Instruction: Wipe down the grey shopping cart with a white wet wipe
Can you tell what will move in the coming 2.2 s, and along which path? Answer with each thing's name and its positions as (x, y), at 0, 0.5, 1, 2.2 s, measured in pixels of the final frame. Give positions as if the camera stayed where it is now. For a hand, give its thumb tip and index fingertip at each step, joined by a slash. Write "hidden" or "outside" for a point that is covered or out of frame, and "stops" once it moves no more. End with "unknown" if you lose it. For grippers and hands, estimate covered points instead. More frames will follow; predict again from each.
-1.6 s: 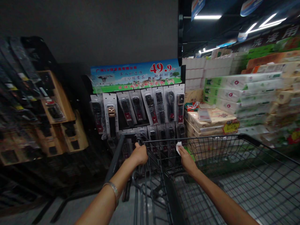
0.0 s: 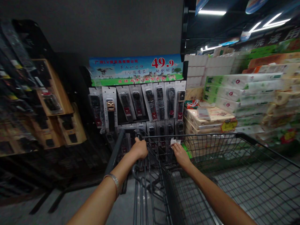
white wet wipe: (175, 142) (165, 144) (165, 150) (171, 145)
right hand: (176, 151)/(171, 146) (169, 153)/(163, 148) (167, 157)/(162, 152) (177, 147)/(174, 146)

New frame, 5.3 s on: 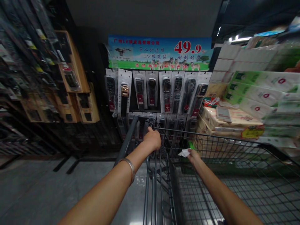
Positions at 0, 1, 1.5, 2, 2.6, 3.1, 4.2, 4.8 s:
white wet wipe: (185, 153) (201, 158) (194, 151) (189, 145) (200, 157) (194, 152) (170, 160) (170, 159)
left hand: (155, 147)/(155, 137) (155, 146)/(156, 137) (155, 146)/(155, 137) (155, 145)/(155, 137) (154, 146)/(155, 137) (154, 145)/(154, 136) (151, 136)/(152, 136) (151, 135)/(151, 135)
right hand: (187, 149)/(189, 147) (201, 153)/(205, 155) unknown

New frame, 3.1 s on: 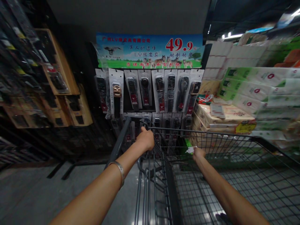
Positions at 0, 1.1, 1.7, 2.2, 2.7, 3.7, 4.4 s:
white wet wipe: (190, 150) (166, 160) (166, 158) (163, 156) (167, 149) (169, 161) (165, 158)
left hand: (148, 147)/(149, 137) (145, 137)/(146, 137) (144, 136)/(146, 135) (147, 137)/(147, 136) stops
right hand: (195, 142)/(196, 143) (166, 160)/(164, 162) (167, 162)/(165, 158) (162, 154)/(160, 152) (167, 152)/(164, 148) (167, 160)/(165, 158) (168, 162)/(163, 158)

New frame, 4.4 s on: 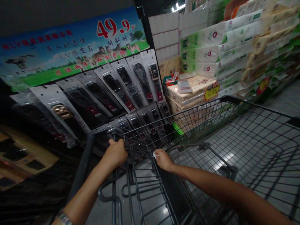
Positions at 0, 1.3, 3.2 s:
white wet wipe: (155, 155) (173, 183) (178, 188)
right hand: (159, 158)/(153, 156) (171, 177)/(167, 174) (175, 187)/(172, 183)

